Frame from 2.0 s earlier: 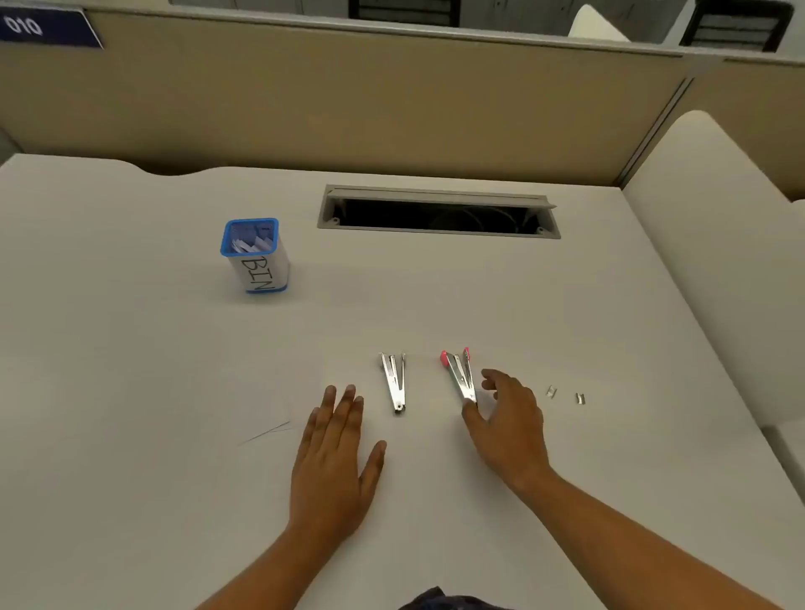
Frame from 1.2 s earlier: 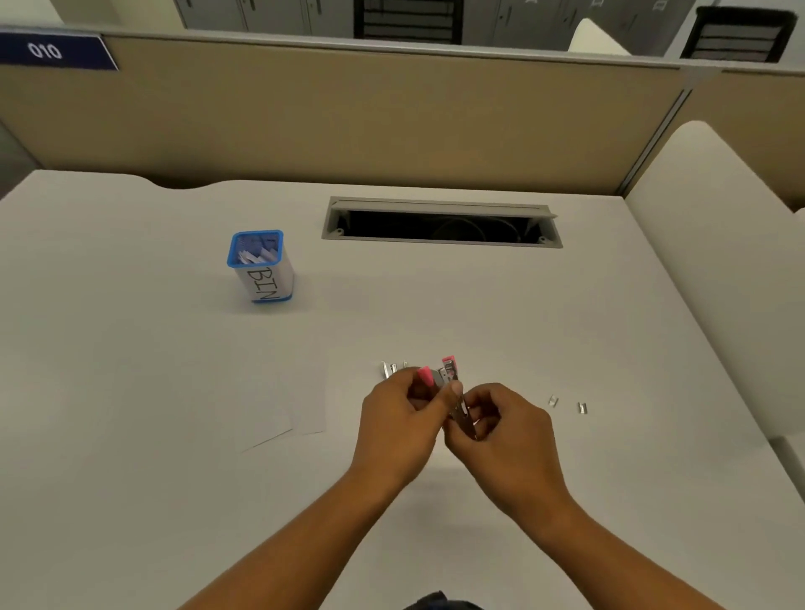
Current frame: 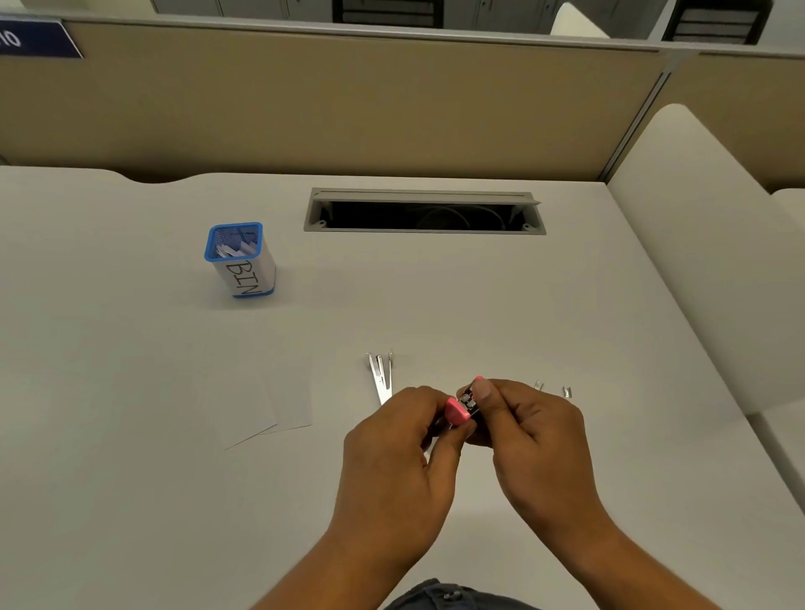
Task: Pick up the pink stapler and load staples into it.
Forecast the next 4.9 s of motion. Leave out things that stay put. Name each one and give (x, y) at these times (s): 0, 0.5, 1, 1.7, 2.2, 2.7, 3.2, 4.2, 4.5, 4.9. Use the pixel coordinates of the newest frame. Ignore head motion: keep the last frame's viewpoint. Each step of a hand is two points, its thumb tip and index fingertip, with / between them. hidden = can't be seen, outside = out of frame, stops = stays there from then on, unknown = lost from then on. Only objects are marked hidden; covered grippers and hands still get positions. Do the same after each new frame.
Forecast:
pink stapler: (462, 409) (474, 412) (469, 424) (507, 412) (486, 393) (460, 439) (451, 450) (453, 458) (462, 455) (460, 460)
left hand: (468, 421)/(466, 414) (478, 433)/(472, 424) (493, 435)/(479, 432) (488, 434)/(475, 418) (449, 402)/(412, 439) (481, 384)/(517, 449) (484, 385)/(496, 429) (493, 388)/(502, 434) (499, 379)/(509, 431) (497, 392)/(503, 432)
right hand: (486, 379)/(453, 398) (484, 386)/(457, 411) (483, 388)/(464, 430) (552, 342)/(527, 381) (568, 324)/(534, 351) (542, 329)/(501, 368) (527, 358)/(511, 334) (520, 376)/(512, 360) (534, 359)/(525, 338) (503, 382)/(500, 388)

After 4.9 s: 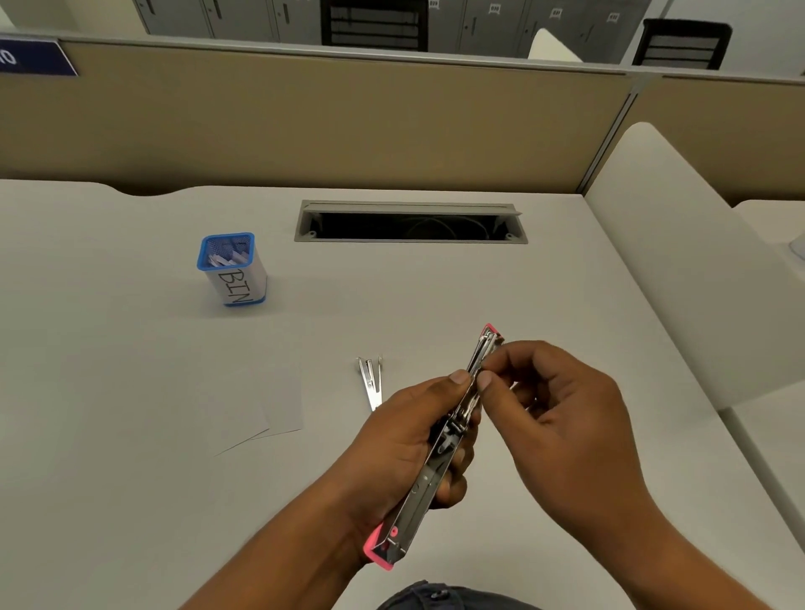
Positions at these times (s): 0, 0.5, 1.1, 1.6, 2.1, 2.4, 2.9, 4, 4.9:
pink stapler: (443, 444) (442, 442) (443, 458) (425, 447) (415, 464) (417, 457) (410, 449) (412, 459) (419, 474)
strip of staples: (550, 390) (550, 390) (550, 390) (550, 390) (550, 390) (552, 385) (536, 370) (488, 394) (476, 411)
left hand: (475, 380)/(482, 419) (466, 380)/(481, 415) (481, 385)/(482, 441) (456, 385)/(487, 427) (462, 407)/(492, 397) (457, 388)/(505, 402) (455, 399)/(494, 392) (462, 398)/(504, 375) (467, 409)/(504, 378)
right hand: (482, 373)/(478, 378) (469, 393)/(476, 389) (474, 406)/(481, 396) (496, 394)/(491, 379) (570, 394)/(562, 380) (549, 394)/(542, 379) (536, 380)/(532, 371) (486, 417)/(492, 400) (468, 434)/(471, 417)

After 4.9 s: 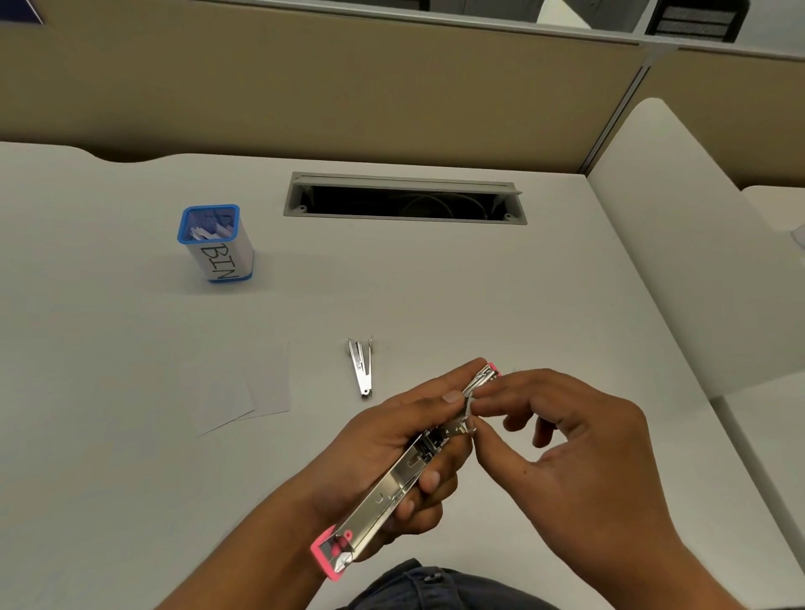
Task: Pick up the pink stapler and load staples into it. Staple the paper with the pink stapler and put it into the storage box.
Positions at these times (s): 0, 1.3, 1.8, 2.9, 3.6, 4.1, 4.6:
pink stapler: (406, 467) (406, 464) (402, 464) (411, 446) (454, 424) (432, 428) (444, 439)
left hand: (459, 399)/(499, 366) (461, 392)/(502, 363) (453, 397)/(499, 366) (407, 359)/(437, 407) (479, 417)/(474, 373) (436, 424)/(418, 370) (258, 416)/(229, 374)
right hand: (460, 425)/(463, 407) (485, 408)/(476, 389) (512, 377)/(502, 362) (396, 521)/(406, 382) (442, 409)/(428, 386) (416, 409)/(414, 391) (424, 394)/(423, 418)

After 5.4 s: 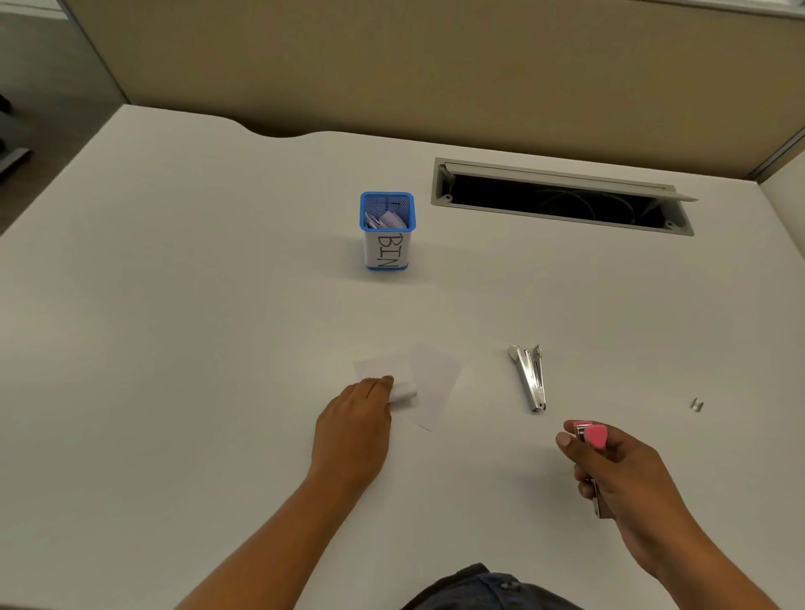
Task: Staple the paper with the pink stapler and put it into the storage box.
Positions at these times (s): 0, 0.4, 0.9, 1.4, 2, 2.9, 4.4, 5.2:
pink stapler: (594, 463) (611, 453) (783, 436) outside outside outside outside outside
small white paper slip: (389, 381) (414, 364) (746, 422) outside outside outside outside outside
left hand: (376, 422)/(383, 387) (391, 375)/(403, 359) (603, 390)/(638, 386) outside (792, 425)/outside (748, 419)/(796, 431) (730, 367)/(733, 391) outside
right hand: (559, 434)/(559, 426) (569, 432)/(574, 446) (701, 414)/(722, 428) outside outside outside outside/(752, 438) outside/(800, 443)

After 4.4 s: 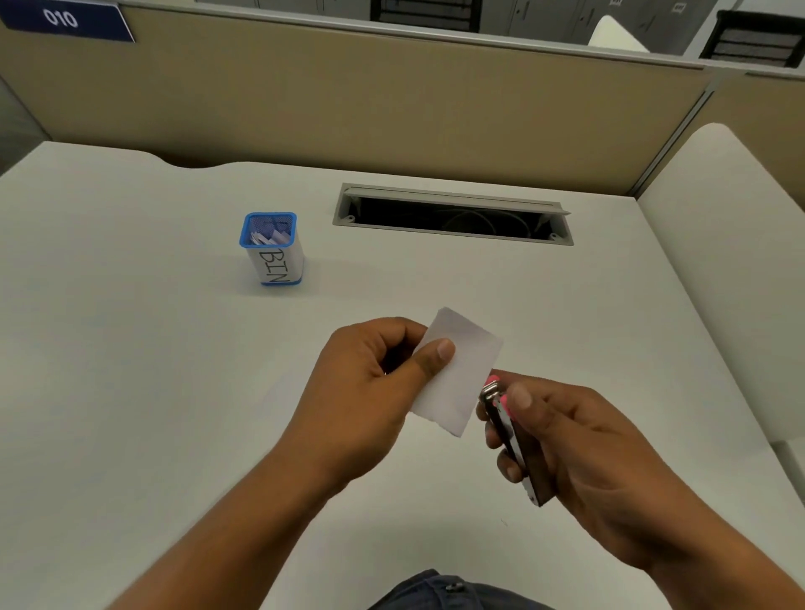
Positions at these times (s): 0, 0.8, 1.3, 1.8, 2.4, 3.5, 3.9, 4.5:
pink stapler: (514, 438) (536, 458) (521, 451) (502, 432) (480, 399) hidden hidden hidden
small white paper slip: (454, 370) (484, 377) (476, 382) (456, 373) (409, 372) (428, 385) (425, 395) (424, 404)
left hand: (445, 336)/(453, 358) (527, 376)/(499, 381) (524, 406)/(493, 414) (430, 359)/(446, 364) (383, 373)/(394, 366) (369, 402)/(407, 369) (417, 364)/(432, 363) (408, 371)/(435, 366)
right hand: (506, 387)/(461, 395) (503, 403)/(476, 393) (488, 402)/(470, 406) (487, 392)/(462, 395) (456, 401)/(469, 382) (447, 376)/(439, 389) (453, 383)/(428, 368) (451, 389)/(429, 389)

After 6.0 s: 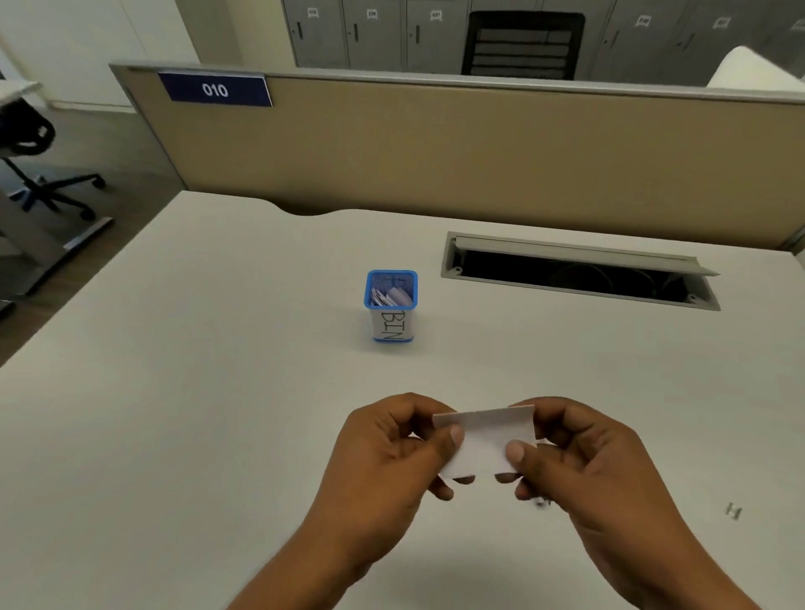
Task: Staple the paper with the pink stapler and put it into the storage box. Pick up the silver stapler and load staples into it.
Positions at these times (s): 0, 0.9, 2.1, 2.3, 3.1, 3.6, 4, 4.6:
small white paper slip: (485, 441) (482, 442) (461, 436) (419, 371) (393, 296) (395, 298) (385, 296) (385, 296)
left hand: (451, 430)/(463, 429) (440, 417)/(470, 421) (441, 399)/(447, 401) (397, 349)/(404, 349) (390, 291)/(373, 266) (409, 274)/(367, 251) (447, 421)/(425, 388) (544, 568)/(501, 493)
right hand: (506, 449)/(503, 423) (497, 428)/(484, 424) (459, 415)/(447, 423) (478, 403)/(467, 394) (481, 441)/(477, 432) (488, 444)/(483, 436) (531, 474)/(526, 477) outside/(615, 575)

